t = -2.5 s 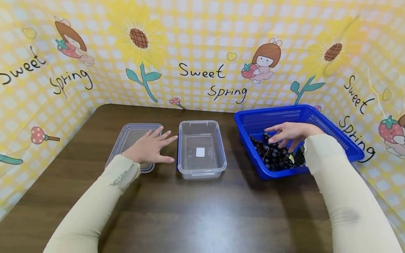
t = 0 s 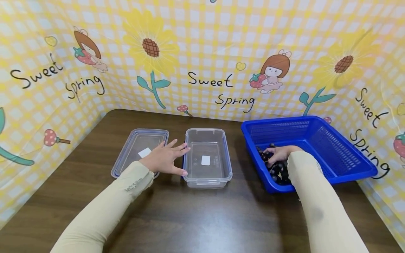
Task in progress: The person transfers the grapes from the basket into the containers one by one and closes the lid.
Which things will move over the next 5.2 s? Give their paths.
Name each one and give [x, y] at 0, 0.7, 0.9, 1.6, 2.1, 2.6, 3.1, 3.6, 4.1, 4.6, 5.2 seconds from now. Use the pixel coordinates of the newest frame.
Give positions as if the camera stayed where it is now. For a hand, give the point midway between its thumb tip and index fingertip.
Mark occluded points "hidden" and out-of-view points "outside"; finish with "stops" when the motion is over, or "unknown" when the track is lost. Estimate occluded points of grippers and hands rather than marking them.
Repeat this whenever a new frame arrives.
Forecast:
bunch of dark grapes: [273, 165] [274, 161] [273, 157] [276, 146] [269, 136] [244, 132] [215, 141] [201, 149] [198, 157] stops
right hand: [258, 161] [262, 155] [263, 153] [269, 141] [263, 130] [238, 127] [211, 134] [197, 142] [194, 151] [192, 154] [193, 155]

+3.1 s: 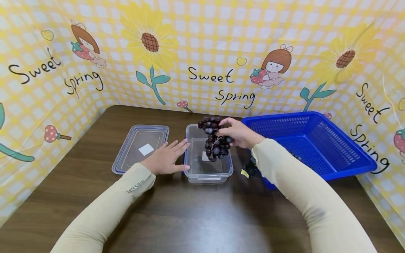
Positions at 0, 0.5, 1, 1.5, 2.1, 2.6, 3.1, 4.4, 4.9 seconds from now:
bunch of dark grapes: [216, 137] [201, 145] [199, 153] stops
right hand: [211, 130] [198, 139] [195, 148] [193, 150] [193, 151] [203, 139] [239, 132] [275, 153] [273, 158]

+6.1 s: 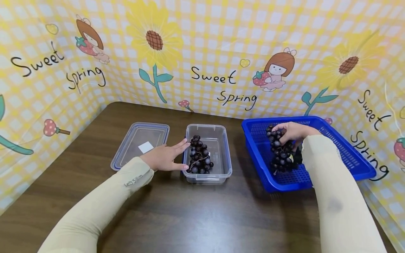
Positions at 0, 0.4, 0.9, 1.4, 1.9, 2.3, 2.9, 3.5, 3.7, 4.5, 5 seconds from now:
bunch of dark grapes: [282, 150] [294, 140] [268, 131] [224, 129] [213, 151] [213, 154] [215, 157] [211, 156] stops
left hand: [183, 154] [183, 154] [184, 154] [183, 155] [183, 154] [183, 154] [183, 154] [176, 145] [143, 130] [110, 134] [116, 144]
right hand: [267, 138] [279, 126] [252, 117] [211, 117] [204, 135] [205, 141] [206, 143] [201, 131] [183, 129] [159, 151] [153, 160]

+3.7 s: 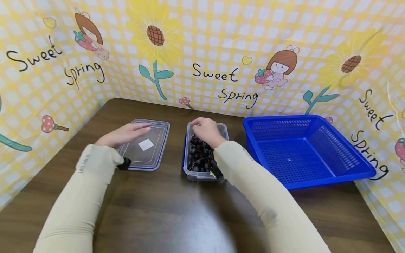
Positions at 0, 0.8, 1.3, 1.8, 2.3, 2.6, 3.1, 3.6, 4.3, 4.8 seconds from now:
clear plastic lid with blue seal: [144, 145] [144, 145] [143, 145] [145, 148] [163, 133] [192, 129] [216, 130] [211, 133] [212, 123] [214, 115]
left hand: [144, 127] [109, 132] [116, 141] [119, 153] [137, 143] [165, 136] [185, 134] [178, 135] [179, 130] [180, 124]
right hand: [184, 127] [160, 149] [154, 158] [155, 161] [177, 146] [209, 141] [232, 142] [228, 132] [229, 124] [230, 115]

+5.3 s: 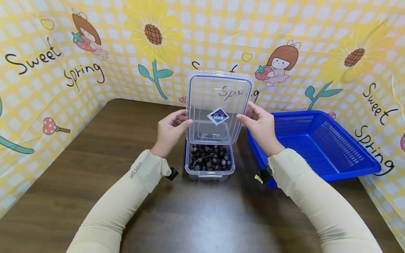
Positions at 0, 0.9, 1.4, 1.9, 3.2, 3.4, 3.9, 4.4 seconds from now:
clear plastic lid with blue seal: [218, 110] [211, 124] [210, 127] [210, 133] [210, 142] stops
left hand: [184, 116] [183, 122] [183, 126] [184, 132] [185, 141] [185, 143] stops
right hand: [233, 108] [224, 120] [224, 123] [223, 129] [223, 138] stops

